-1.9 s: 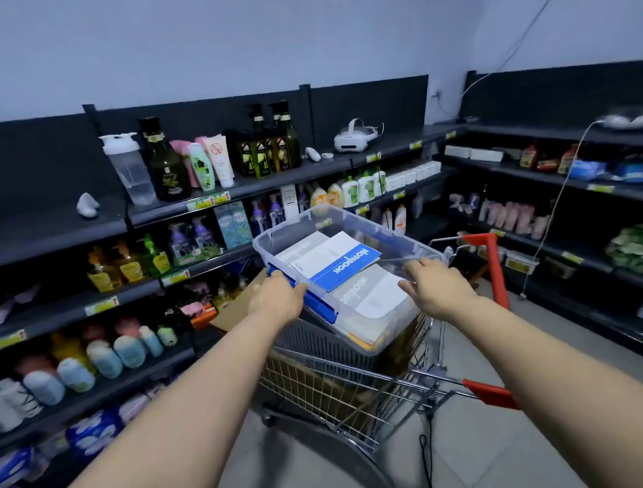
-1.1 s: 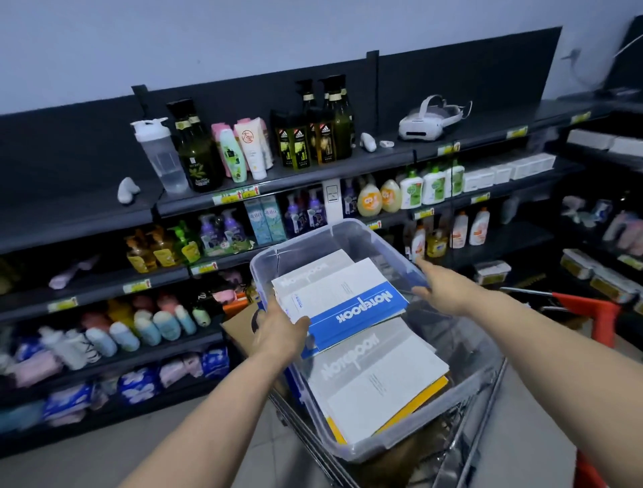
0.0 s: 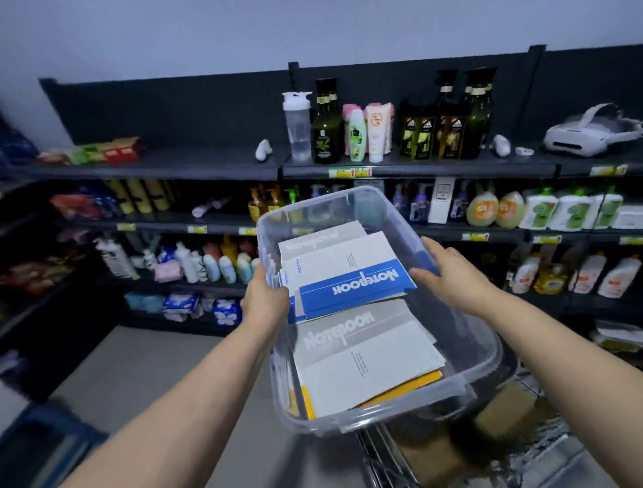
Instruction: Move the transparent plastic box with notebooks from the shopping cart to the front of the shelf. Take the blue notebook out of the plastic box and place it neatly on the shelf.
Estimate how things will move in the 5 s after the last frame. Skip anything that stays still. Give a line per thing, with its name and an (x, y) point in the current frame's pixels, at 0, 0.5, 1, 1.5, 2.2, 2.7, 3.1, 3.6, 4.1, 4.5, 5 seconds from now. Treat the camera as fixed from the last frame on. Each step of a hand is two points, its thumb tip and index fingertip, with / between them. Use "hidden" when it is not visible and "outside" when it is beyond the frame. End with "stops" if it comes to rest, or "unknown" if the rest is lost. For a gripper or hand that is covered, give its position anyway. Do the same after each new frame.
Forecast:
transparent plastic box: (370, 310) (109, 391) outside outside outside outside outside outside outside stops
stack of blue notebooks: (348, 275) (348, 275) (348, 275) (348, 275) (348, 275) (348, 275) (348, 275) (348, 275) (348, 275) outside outside
left hand: (288, 286)/(279, 268) outside outside outside outside outside outside outside outside outside outside
right hand: (409, 268)/(424, 234) (139, 331)/(160, 286) outside outside outside outside outside outside outside outside outside

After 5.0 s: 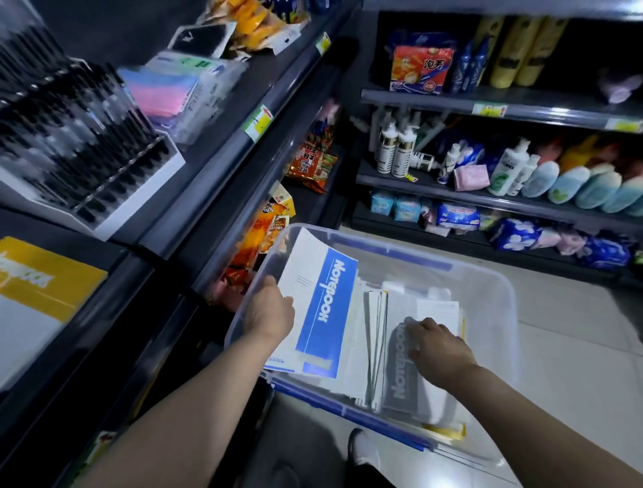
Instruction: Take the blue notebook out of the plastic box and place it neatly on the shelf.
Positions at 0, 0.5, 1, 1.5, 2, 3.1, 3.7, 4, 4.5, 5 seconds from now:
stack of blue notebooks: (313, 305) (289, 282) (298, 289) (303, 290) (300, 289) outside hidden hidden hidden hidden
stack of gray notebooks: (417, 357) (417, 357) (414, 352) (398, 344) (399, 336) outside hidden hidden hidden hidden
left hand: (286, 294)/(274, 284) (251, 279)/(250, 274) (265, 284)/(268, 274) (274, 282)/(274, 274) (272, 281)/(272, 273) unknown
right hand: (411, 347)/(409, 318) (396, 347)/(393, 327) (411, 367)/(430, 344) (398, 365)/(444, 334) (428, 352)/(441, 328) outside unknown

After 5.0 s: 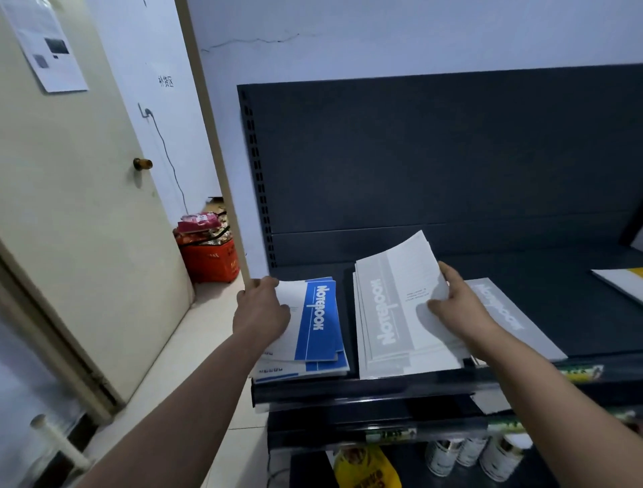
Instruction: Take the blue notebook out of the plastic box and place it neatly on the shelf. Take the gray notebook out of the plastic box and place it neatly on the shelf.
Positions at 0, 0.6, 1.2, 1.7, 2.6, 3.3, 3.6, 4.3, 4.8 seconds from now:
stack of gray notebooks: (405, 309) (380, 326) (398, 331) stops
left hand: (282, 303)/(274, 277) (309, 304)/(306, 277) (404, 313)/(404, 297) outside outside outside outside outside outside
right hand: (433, 301)/(432, 260) (410, 322)/(396, 308) (529, 362)/(515, 331) outside outside unknown

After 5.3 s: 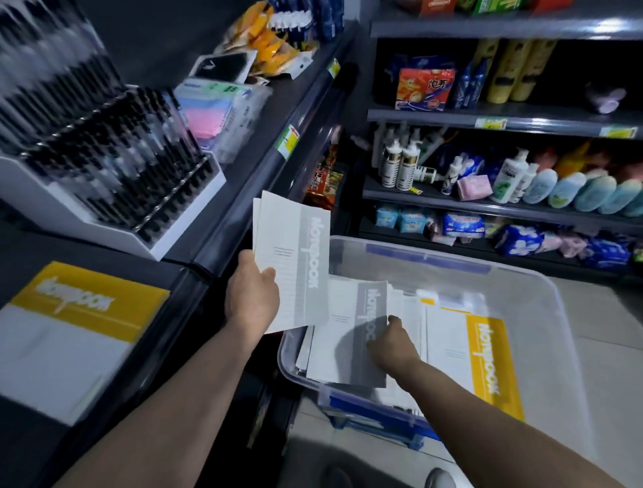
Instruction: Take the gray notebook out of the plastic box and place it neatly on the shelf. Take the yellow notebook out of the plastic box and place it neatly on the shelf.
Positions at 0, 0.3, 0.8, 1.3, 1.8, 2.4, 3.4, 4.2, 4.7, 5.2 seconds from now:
stack of gray notebooks: (291, 262) (279, 273) (286, 269) (293, 351) outside hidden hidden hidden hidden hidden
stack of gray notebooks: (349, 332) (343, 330) (393, 308) (426, 327) outside outside outside outside stops
left hand: (266, 267)/(261, 265) (252, 278)/(249, 272) (256, 273)/(243, 241) (251, 375)/(206, 322) unknown
right hand: (370, 340)/(385, 326) (362, 330)/(373, 321) (419, 311)/(418, 258) (472, 317)/(464, 249) outside/(294, 462) outside outside unknown

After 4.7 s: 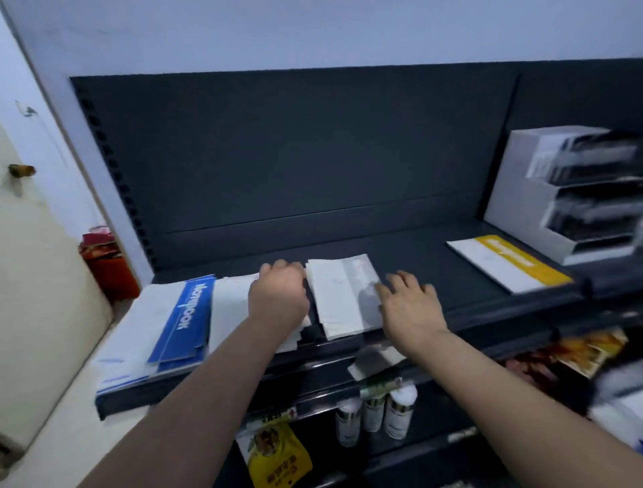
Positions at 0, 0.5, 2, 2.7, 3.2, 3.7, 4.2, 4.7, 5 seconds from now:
stack of gray notebooks: hidden hidden hidden outside outside outside outside (552, 306) (471, 289)
yellow notebook: hidden hidden hidden hidden hidden hidden outside (594, 309) (512, 284)
left hand: (292, 286)/(297, 272) (606, 353)/(604, 337) outside outside outside outside outside (588, 309)/(571, 297) (490, 287)/(474, 273)
right hand: (385, 307)/(378, 279) outside outside outside outside outside outside outside outside

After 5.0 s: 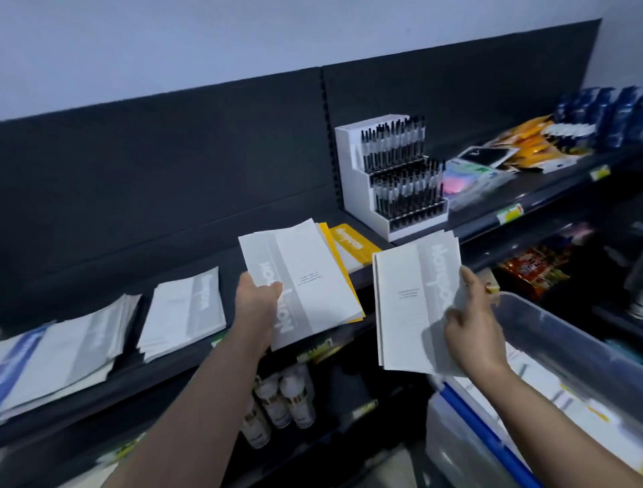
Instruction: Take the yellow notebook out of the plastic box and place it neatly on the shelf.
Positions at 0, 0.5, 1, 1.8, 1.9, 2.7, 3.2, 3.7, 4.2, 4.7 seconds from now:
stack of gray notebooks: (420, 304) (396, 293) (424, 266) (313, 277) (290, 283) (191, 295) (189, 308) (189, 308) hidden hidden
stack of gray notebooks: (299, 282) (302, 262) (322, 257) (220, 276) (188, 287) (104, 344) (112, 342) (112, 342) hidden hidden
yellow notebook: (338, 270) (333, 257) (347, 247) stops
left hand: (275, 283)/(266, 272) (271, 265)/(268, 259) (308, 245)/(296, 240) (184, 276)/(183, 267) (145, 291)/(148, 282) (84, 306)/(85, 280) (106, 307)/(109, 282) (300, 297)/(313, 279) (491, 347)/(500, 335) (556, 438)/(546, 427)
right hand: (454, 312)/(464, 265) (430, 292)/(435, 245) (455, 263)/(453, 224) (340, 269)/(335, 232) (319, 271)/(315, 235) (216, 284)/(218, 255) (213, 293)/(211, 274) (393, 337)/(391, 317) outside outside

